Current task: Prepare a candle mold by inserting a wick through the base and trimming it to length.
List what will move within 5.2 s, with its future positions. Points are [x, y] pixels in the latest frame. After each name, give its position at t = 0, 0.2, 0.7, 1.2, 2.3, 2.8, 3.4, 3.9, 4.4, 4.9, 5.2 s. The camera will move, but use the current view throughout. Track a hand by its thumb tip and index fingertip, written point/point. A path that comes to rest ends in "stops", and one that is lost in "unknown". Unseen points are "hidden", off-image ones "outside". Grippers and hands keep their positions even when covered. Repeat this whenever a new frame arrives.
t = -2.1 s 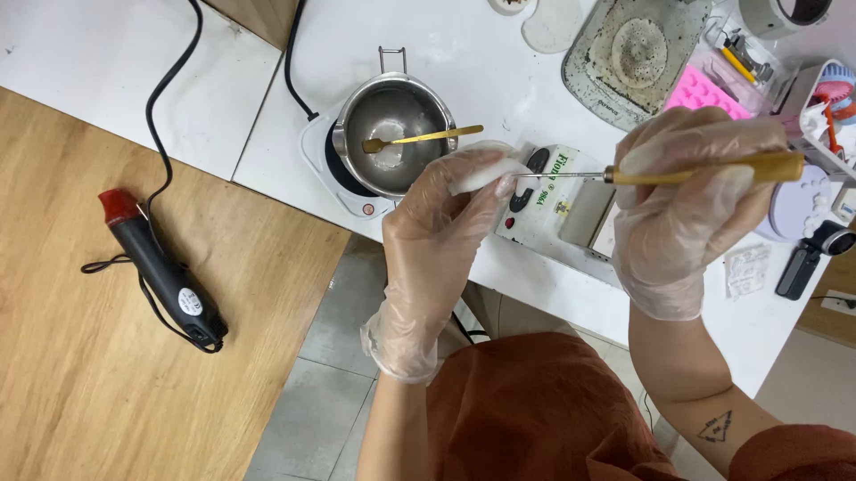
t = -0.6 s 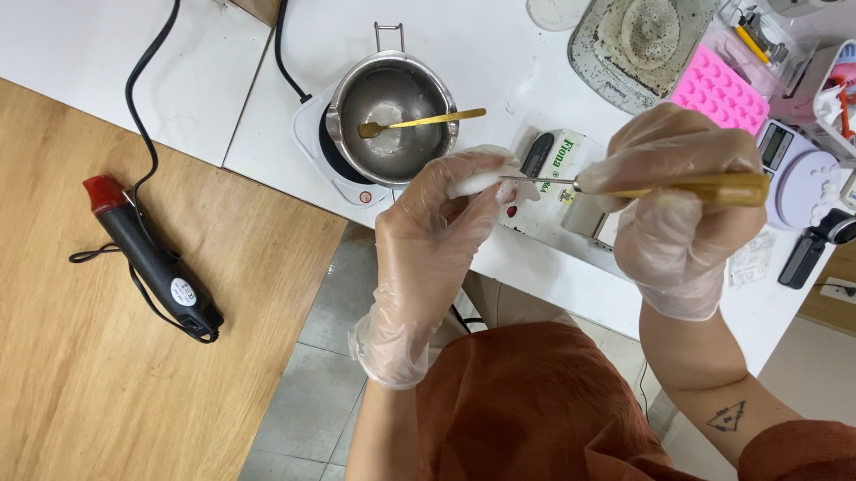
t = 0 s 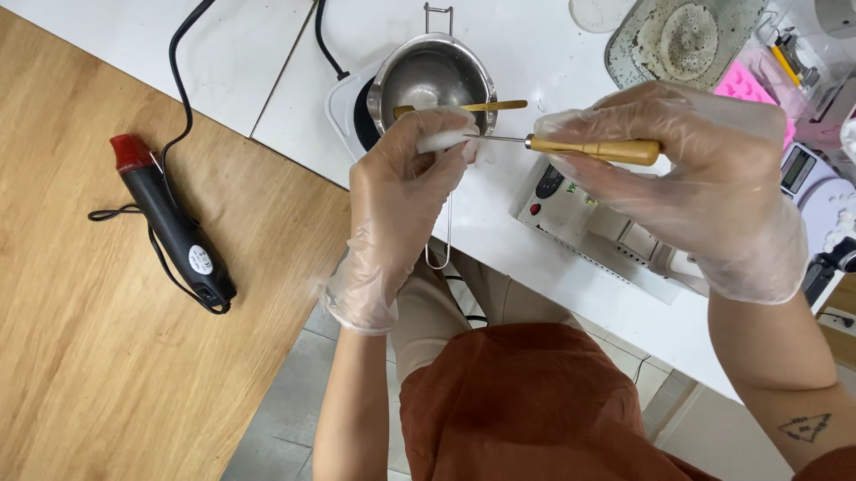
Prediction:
wooden-handled awl: [568, 146] [545, 134] [530, 138] [530, 141] [527, 139] [524, 142] [520, 145] [517, 149] stops
left hand: [471, 149]/[466, 120] [461, 146]/[454, 121] [466, 145]/[458, 122] [467, 148]/[461, 125] [468, 150]/[464, 132] [468, 150]/[461, 134] [466, 152]/[459, 138] stops
right hand: [557, 157]/[568, 122] [545, 149]/[554, 112] [537, 157]/[541, 110] [532, 162]/[547, 115] [537, 164]/[549, 122] [534, 155]/[548, 120] [531, 160]/[549, 128] [527, 165]/[548, 132] [530, 167]/[548, 133] [525, 172]/[540, 140] [526, 162]/[542, 134]

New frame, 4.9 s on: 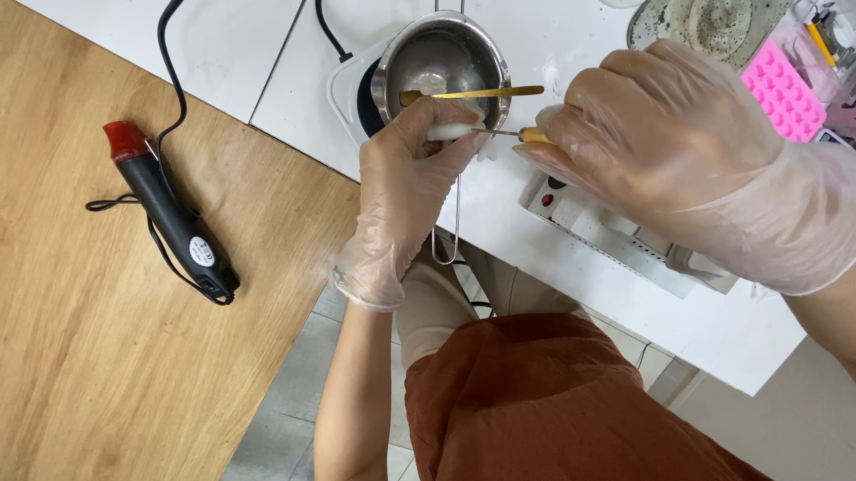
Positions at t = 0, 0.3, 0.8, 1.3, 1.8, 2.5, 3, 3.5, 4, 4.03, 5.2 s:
right hand: [543, 156]/[561, 122] [544, 146]/[563, 115] [545, 150]/[562, 118] [539, 163]/[565, 129] [541, 162]/[562, 127] [551, 150]/[548, 110] [547, 144]/[559, 113] [542, 155]/[567, 116] [540, 159]/[561, 122] [539, 157]/[562, 123] [540, 163]/[554, 129]

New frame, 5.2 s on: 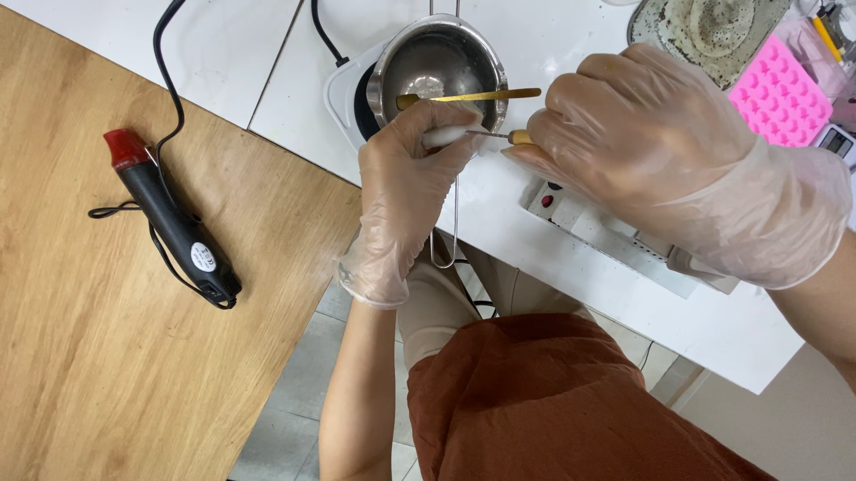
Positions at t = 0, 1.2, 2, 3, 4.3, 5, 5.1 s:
white translucent candle piece: [448, 135] [449, 135] [457, 110] [433, 83] [436, 96] [472, 123] [472, 121]
wooden-handled awl: [522, 138] [521, 136] [546, 121] [528, 155] [544, 145] [576, 62] [574, 58]
left hand: [478, 138]/[475, 119] [481, 139]/[475, 121] [496, 127]/[435, 31] [449, 92]/[448, 58] [450, 113]/[444, 80] [501, 139]/[493, 68] [498, 143]/[492, 67]
right hand: [537, 163]/[550, 128] [535, 155]/[547, 126] [554, 120]/[552, 141] [516, 160]/[534, 136] [523, 157]/[525, 94] [561, 67]/outside [565, 67]/[578, 27]

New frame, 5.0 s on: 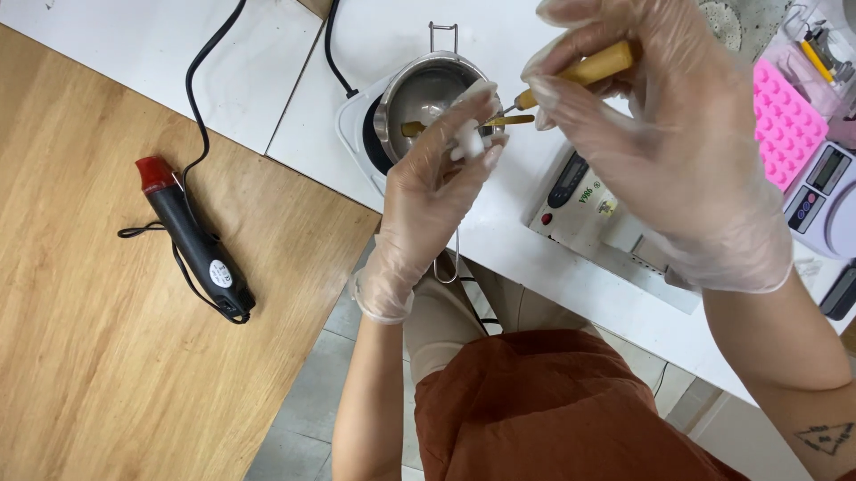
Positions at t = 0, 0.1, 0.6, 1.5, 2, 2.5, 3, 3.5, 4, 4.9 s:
white translucent candle piece: [467, 138] [467, 136] [466, 138] [475, 125] [474, 126] [470, 130] [469, 133] [473, 118] [477, 124] [577, 120]
wooden-handled awl: [555, 83] [552, 79] [536, 116] [559, 92] [542, 87] [534, 93] [524, 93] [570, 77] [575, 81] [758, 206]
left hand: [495, 152]/[486, 86] [492, 156]/[484, 85] [498, 162]/[479, 90] [501, 144]/[479, 87] [498, 147]/[477, 88] [498, 150]/[478, 88] [494, 150]/[469, 99] [503, 144]/[475, 71] [507, 150]/[478, 77] [587, 189]/[549, 99]
right hand: [542, 87]/[556, 28] [544, 87]/[555, 52] [534, 133]/[529, 93] [542, 109]/[554, 71] [527, 108]/[536, 67] [508, 111]/[522, 75] [512, 118]/[505, 76] [555, 91]/[557, 52] [562, 98]/[578, 69] outside

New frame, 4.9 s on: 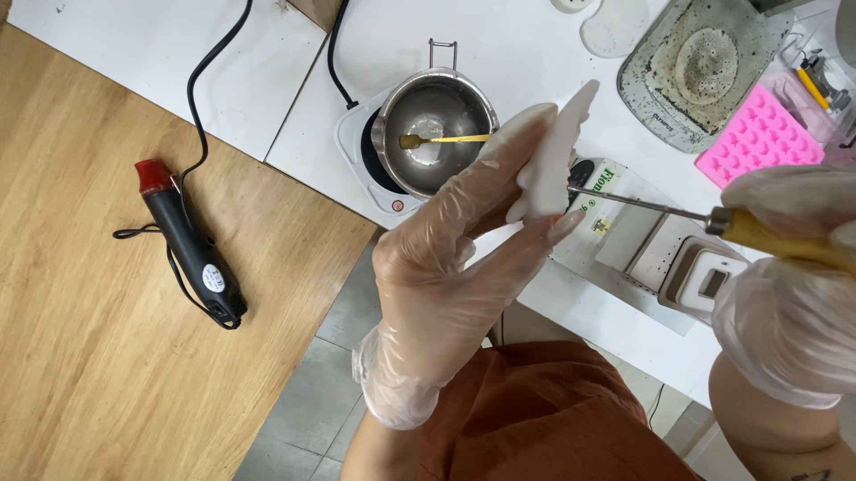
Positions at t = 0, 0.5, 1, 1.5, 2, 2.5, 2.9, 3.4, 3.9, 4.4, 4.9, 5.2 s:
white translucent candle piece: [554, 158] [562, 163] [567, 165] [492, 162] [446, 156] [447, 160] [454, 178] [469, 197] [484, 202] [475, 186] [474, 182] [477, 178]
wooden-handled awl: [744, 228] [729, 260] [690, 340] [595, 260] [546, 185] [526, 216] [544, 236] [577, 277] [580, 293] [561, 257] stops
left hand: [564, 221]/[527, 138] [578, 227]/[538, 108] [579, 229]/[547, 131] [511, 210]/[478, 131] [458, 177]/[440, 131] [438, 180]/[439, 139] [446, 201]/[446, 154] [487, 233]/[459, 172] [475, 225]/[478, 174] [456, 207]/[468, 164] [458, 202]/[470, 159] [460, 201]/[470, 157]

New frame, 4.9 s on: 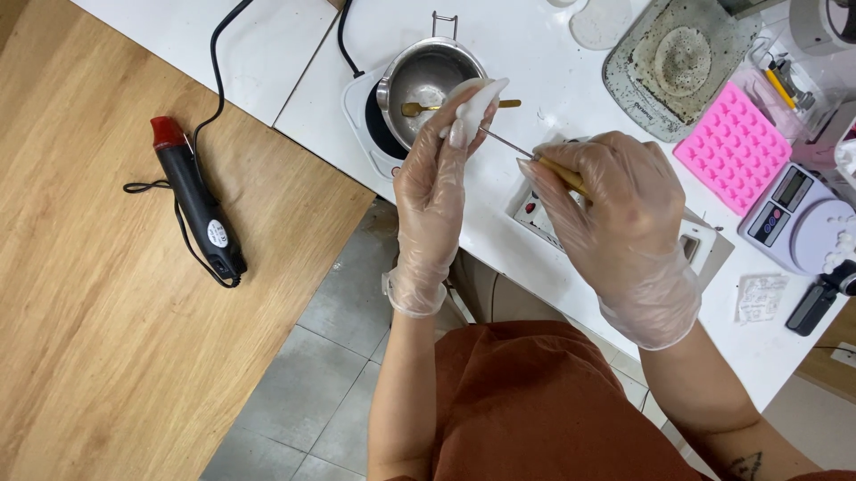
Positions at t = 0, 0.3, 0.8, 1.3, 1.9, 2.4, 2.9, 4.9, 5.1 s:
white translucent candle piece: [475, 110] [477, 109] [476, 106] [445, 99] [442, 103] [440, 101] [443, 101] [597, 188] [608, 192]
wooden-handled awl: [551, 166] [552, 165] [544, 164] [522, 142] [518, 143] [514, 141] [514, 142] hidden [707, 348]
left hand: [459, 128]/[471, 88] [460, 129]/[471, 89] [458, 126]/[469, 87] [428, 121]/[435, 83] [429, 119]/[437, 87] [426, 119]/[436, 85] [427, 119]/[438, 86] [575, 229]/[588, 160] [566, 209]/[602, 175]
right hand: [527, 167]/[554, 164] [525, 164]/[552, 152] [526, 163]/[551, 165] [536, 160]/[556, 132] [531, 155]/[549, 147] stops

